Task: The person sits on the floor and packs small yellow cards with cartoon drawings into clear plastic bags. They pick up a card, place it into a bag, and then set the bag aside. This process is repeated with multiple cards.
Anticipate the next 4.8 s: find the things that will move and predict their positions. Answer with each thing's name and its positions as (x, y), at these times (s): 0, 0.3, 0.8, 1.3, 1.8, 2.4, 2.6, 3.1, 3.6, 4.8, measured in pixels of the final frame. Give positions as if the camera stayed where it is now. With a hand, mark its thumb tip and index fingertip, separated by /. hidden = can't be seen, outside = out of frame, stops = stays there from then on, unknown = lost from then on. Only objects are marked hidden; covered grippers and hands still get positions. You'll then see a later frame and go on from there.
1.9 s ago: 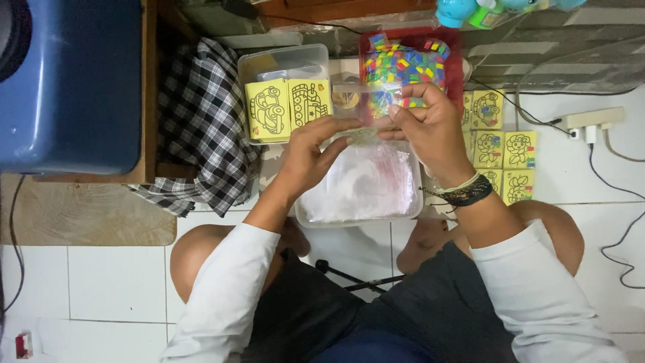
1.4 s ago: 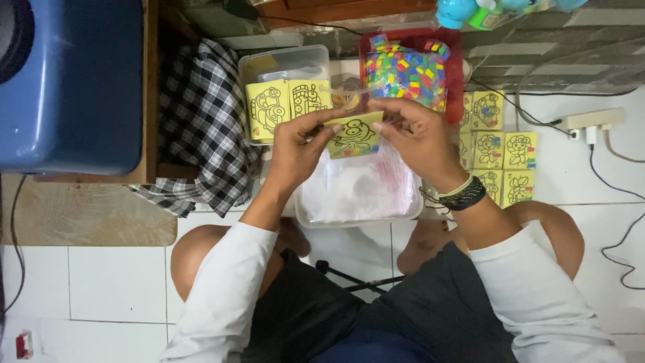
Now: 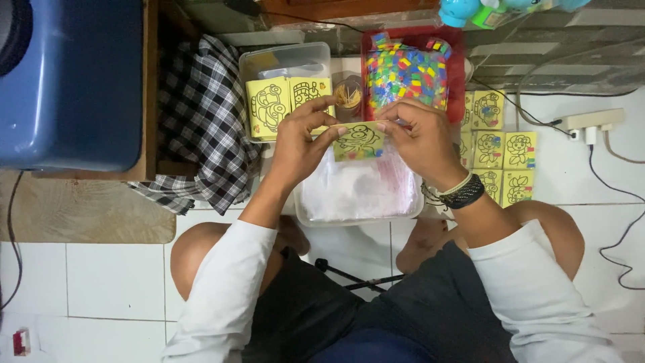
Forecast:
bagged yellow card with big-eyed cartoon creature: (359, 141) (361, 142) (359, 133) (451, 94) (591, 122) (512, 143) (495, 142) (489, 147) stops
left hand: (344, 128)/(341, 126) (340, 135)/(340, 128) (332, 122)/(333, 114) (344, 121)/(345, 110) (340, 126)/(341, 117) (328, 134)/(326, 131) (327, 137)/(325, 133) (330, 142)/(328, 136) (327, 171)/(332, 158) (333, 181)/(337, 149)
right hand: (376, 124)/(377, 124) (385, 122)/(382, 119) (381, 127)/(382, 119) (474, 87)/(477, 81) (605, 128)/(611, 130) (517, 150)/(519, 146) (503, 145)/(504, 142) (504, 146)/(503, 146) (527, 92)/(524, 83) (370, 160)/(377, 161)

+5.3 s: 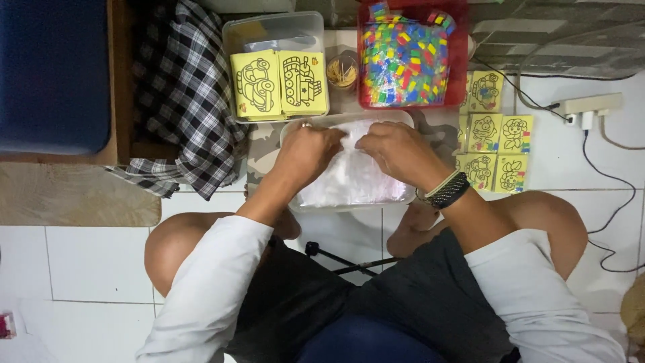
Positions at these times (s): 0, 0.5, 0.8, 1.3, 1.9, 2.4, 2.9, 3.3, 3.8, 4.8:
yellow card with car drawing: (256, 84) (256, 84) (256, 84) (256, 84) (256, 84) (256, 84) (256, 84) (255, 91) (276, 89) (391, 93)
clear plastic bag: (351, 151) (366, 146) (368, 149) (357, 131) (353, 127) (210, 52) (177, 58) (163, 56) (177, 46) (346, 120)
left hand: (339, 146)/(343, 141) (349, 166)/(353, 144) (358, 160)/(362, 159) (349, 144)/(350, 145) (346, 143)/(347, 144) (208, 86)/(209, 85) (176, 81)/(176, 74) (166, 78)/(167, 75) (181, 77)/(184, 76) (333, 136)/(335, 134)
right hand: (366, 145)/(364, 151) (383, 127)/(380, 120) (373, 132)/(370, 128) (367, 139)/(369, 123) (362, 134)/(363, 132) (313, 106)/(308, 95) (270, 96)/(257, 89) (277, 99)/(276, 91) (301, 89)/(300, 80) (422, 80)/(431, 80)

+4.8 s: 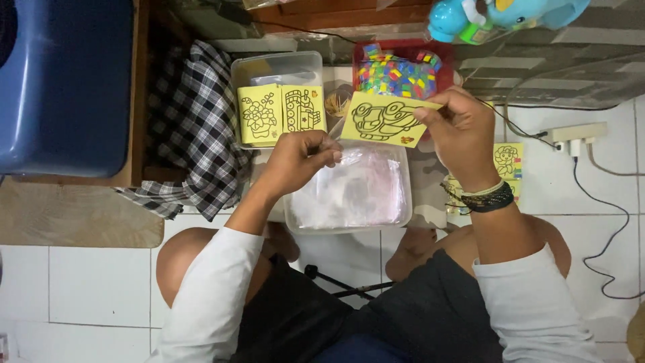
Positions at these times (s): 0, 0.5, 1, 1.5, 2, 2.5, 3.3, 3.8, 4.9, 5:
yellow card with car drawing: (387, 120) (379, 135) (376, 151) (354, 166) (349, 152) (346, 149) (333, 176) (334, 159) (309, 138) (306, 135)
clear plastic bag: (348, 143) (344, 145) (352, 155) (353, 162) (350, 149) (347, 145) (340, 166) (339, 151) (315, 128) (313, 125)
left hand: (336, 157)/(338, 155) (336, 167)/(341, 152) (340, 169)/(342, 161) (338, 179)/(340, 174) (340, 164)/(343, 157) (339, 161)/(337, 157) (340, 164)/(341, 155) (329, 163)/(325, 145) (303, 142)/(300, 126) (301, 140)/(300, 131)
right hand: (413, 109)/(421, 110) (403, 120)/(405, 118) (397, 136)/(396, 133) (363, 153)/(373, 139) (382, 129)/(375, 129) (366, 142)/(363, 122) (347, 165)/(351, 155) (363, 145)/(366, 137) (381, 54)/(381, 51) (395, 52)/(396, 44)

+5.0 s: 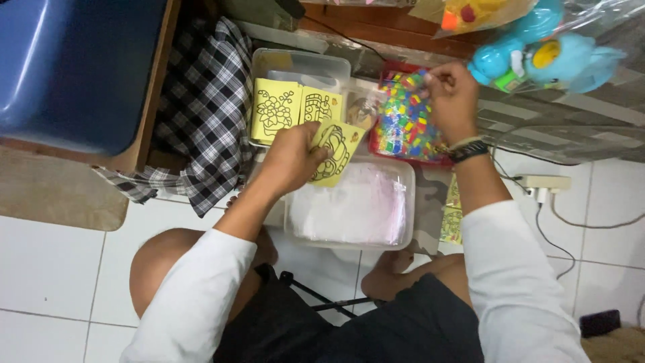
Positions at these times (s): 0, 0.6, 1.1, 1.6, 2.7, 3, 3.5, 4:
yellow card with car drawing: (334, 152) (357, 168) (359, 176) (366, 181) (377, 196) (375, 185) stops
clear plastic bag: (340, 142) (363, 161) (375, 171) (377, 175) (380, 187) (380, 172) stops
small strip of multicoloured sachets: (417, 84) (415, 170) (420, 165) (407, 166) (385, 190) (379, 197) (377, 202) hidden
left hand: (324, 156)/(325, 146) (347, 173)/(349, 163) (349, 182)/(348, 172) (354, 187)/(355, 175) (372, 188)/(377, 183) (370, 172)/(376, 168) (372, 167)/(379, 170) (375, 165)/(372, 178)
right hand: (429, 82)/(432, 76) (417, 180)/(417, 175) (433, 170)/(428, 164) (415, 167)/(415, 164) (399, 183)/(391, 183) (422, 169)/(435, 144) (406, 173)/(404, 170) (399, 177)/(398, 174)

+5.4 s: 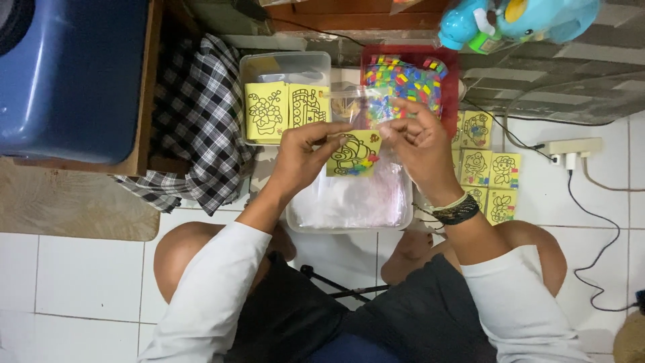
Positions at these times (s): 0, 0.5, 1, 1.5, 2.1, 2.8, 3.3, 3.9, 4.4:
yellow card with car drawing: (354, 153) (355, 153) (349, 153) (346, 154) (354, 157) (357, 147) (451, 123) (495, 158) (477, 121)
clear plastic bag: (356, 139) (355, 142) (349, 151) (346, 153) (354, 157) (357, 147) (451, 123) (495, 158) (477, 121)
small strip of multicoloured sachets: (361, 165) (360, 166) (355, 163) (354, 163) (368, 172) (370, 164) (444, 145) (482, 175) (467, 142)
left hand: (343, 142)/(350, 127) (344, 143)/(349, 127) (339, 144)/(342, 132) (337, 147)/(333, 140) (335, 138)/(334, 135) (337, 127)/(330, 127) (358, 125)/(359, 116) (332, 131)/(332, 123) (287, 139)/(288, 136)
right hand: (381, 130)/(390, 101) (373, 143)/(371, 128) (375, 150)/(373, 136) (369, 150)/(372, 145) (371, 143)/(376, 136) (375, 133)/(382, 129) (483, 123)/(485, 113) (508, 167)/(505, 167) (488, 123)/(493, 122)

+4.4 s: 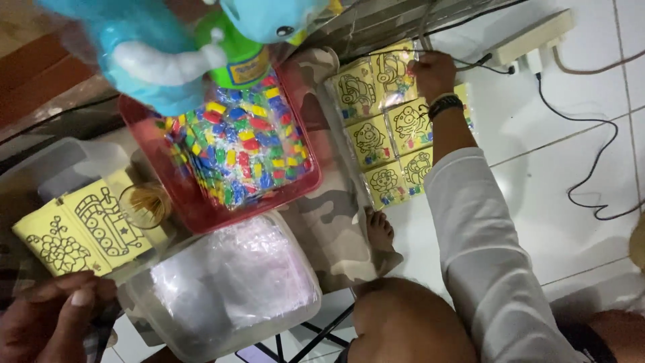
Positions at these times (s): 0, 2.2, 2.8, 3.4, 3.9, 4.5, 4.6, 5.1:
yellow card with car drawing: (396, 71) (365, 119) stops
clear plastic bag: (396, 71) (365, 119) stops
small strip of multicoloured sachets: (402, 91) hidden hidden hidden (303, 235) stops
clear plastic bag: hidden hidden hidden (205, 304) (188, 306) (182, 313) (179, 314) (186, 296)
left hand: (77, 297)/(84, 285) outside (65, 326)/(65, 311) (175, 350)/(152, 298) (174, 333)/(177, 311) (183, 331)/(189, 329) (181, 325)/(186, 323) (187, 316)/(195, 311)

